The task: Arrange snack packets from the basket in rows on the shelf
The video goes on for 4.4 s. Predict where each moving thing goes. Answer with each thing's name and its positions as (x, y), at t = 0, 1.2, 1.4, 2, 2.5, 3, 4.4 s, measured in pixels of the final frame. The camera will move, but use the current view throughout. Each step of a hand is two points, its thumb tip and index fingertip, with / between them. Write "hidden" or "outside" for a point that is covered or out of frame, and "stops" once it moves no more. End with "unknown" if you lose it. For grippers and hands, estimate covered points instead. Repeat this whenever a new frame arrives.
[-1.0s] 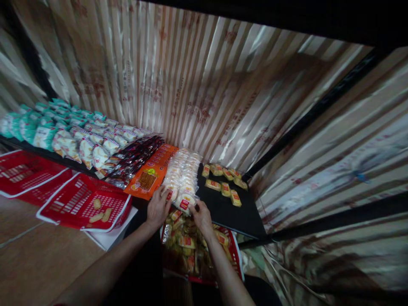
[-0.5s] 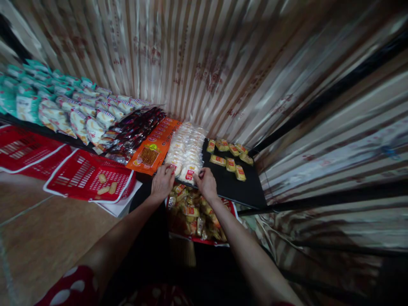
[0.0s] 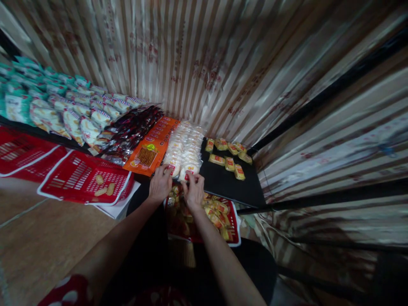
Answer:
left hand: (170, 176)/(174, 169) (170, 181)/(177, 170) (169, 181)/(173, 168) (176, 174)/(173, 160) (175, 149)/(171, 144) (177, 143)/(175, 140) (186, 120)/(188, 124)
right hand: (185, 181)/(187, 172) (192, 183)/(190, 172) (197, 184)/(196, 176) (197, 167)/(203, 164) (209, 158)/(209, 158) (210, 151)/(205, 152) (211, 131)/(208, 133)

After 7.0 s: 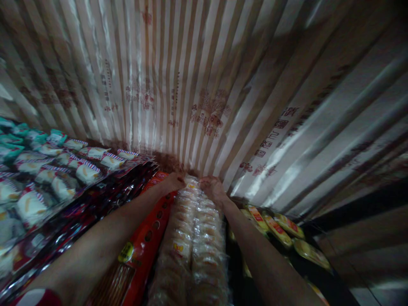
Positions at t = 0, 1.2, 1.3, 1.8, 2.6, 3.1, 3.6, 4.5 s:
left hand: (184, 185)/(183, 188) (180, 190)/(182, 192) (181, 188)/(184, 189) (178, 196)/(177, 197) (176, 198)/(174, 201) (178, 211)/(177, 214) (177, 203)/(181, 205) (174, 206)/(178, 208)
right hand: (201, 183)/(198, 186) (197, 186)/(197, 186) (196, 189)/(196, 188) (197, 192)/(195, 196) (198, 198)/(193, 199) (198, 198)/(194, 200) (193, 209)/(189, 207) (192, 210)/(188, 207)

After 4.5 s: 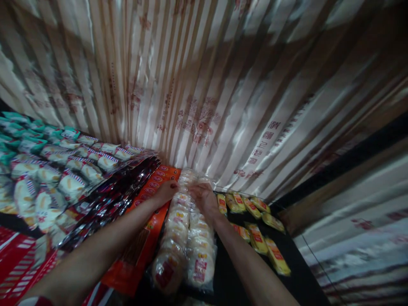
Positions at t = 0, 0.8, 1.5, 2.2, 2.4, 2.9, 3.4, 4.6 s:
left hand: (177, 190)/(180, 191) (175, 193)/(177, 195) (173, 202)/(171, 204) (171, 206)/(168, 208) (170, 215)/(170, 216) (169, 207)/(170, 208) (169, 224)/(166, 224) (166, 225)/(164, 231)
right hand: (191, 192)/(188, 191) (189, 195)/(187, 194) (191, 195)/(187, 197) (190, 204)/(187, 206) (189, 204)/(187, 205) (184, 214)/(183, 215) (185, 213)/(184, 215) (185, 225)/(185, 225)

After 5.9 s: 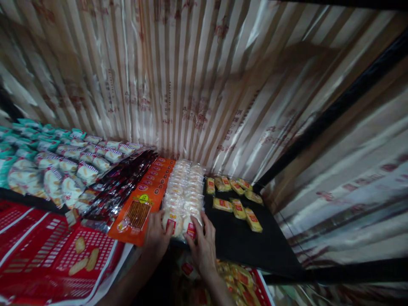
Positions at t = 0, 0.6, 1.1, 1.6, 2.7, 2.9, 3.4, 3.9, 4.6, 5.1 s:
left hand: (169, 220)/(165, 212) (168, 228)/(174, 223) (189, 175)/(194, 177) (194, 165)/(198, 164) (195, 164)/(196, 165) (196, 164)/(197, 165) (195, 163)/(197, 164) (195, 166)/(195, 167) stops
right hand: (188, 233)/(192, 218) (194, 231)/(192, 217) (214, 180)/(209, 178) (207, 167)/(203, 166) (205, 167)/(204, 168) (206, 166)/(207, 165) (204, 171)/(202, 172) (206, 168)/(205, 171) (204, 171)/(204, 174) (204, 175)/(203, 178)

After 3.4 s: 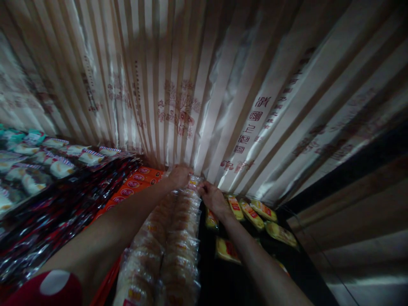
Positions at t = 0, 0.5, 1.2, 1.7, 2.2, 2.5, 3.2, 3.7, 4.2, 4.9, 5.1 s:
left hand: (189, 176)/(192, 177) (188, 181)/(188, 182) (188, 188)/(185, 190) (188, 187)/(186, 187) (184, 191)/(184, 195) (186, 198)/(187, 198) (181, 201)/(183, 204) (183, 211)/(181, 214) (181, 208)/(180, 211) (180, 208)/(180, 210) (182, 216)/(180, 215)
right hand: (201, 188)/(198, 190) (203, 186)/(202, 189) (200, 190)/(200, 195) (199, 198)/(199, 201) (199, 206)/(201, 209) (202, 207)/(200, 210) (197, 220)/(197, 216) (201, 215)/(201, 216) (197, 227)/(197, 233) stops

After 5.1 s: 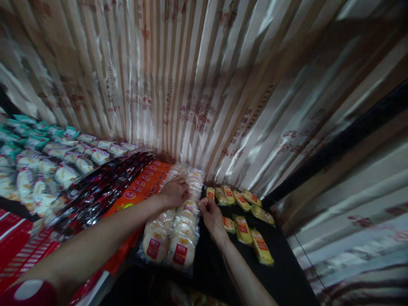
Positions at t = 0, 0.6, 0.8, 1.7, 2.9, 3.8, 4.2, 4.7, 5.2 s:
white rice cracker packet with red label: hidden hidden hidden hidden hidden outside outside outside (180, 260)
left hand: (188, 194)/(186, 194) (187, 194)/(185, 196) (186, 194)/(185, 195) (186, 210)/(184, 207) (185, 214)/(185, 213) (183, 231)/(183, 219) outside outside outside/(171, 289)
right hand: (199, 201)/(200, 206) (195, 208)/(195, 210) (196, 204)/(195, 208) (199, 210)/(198, 215) (195, 232)/(197, 238) (200, 234)/(203, 233) outside/(191, 300) outside (195, 259)/(195, 255)

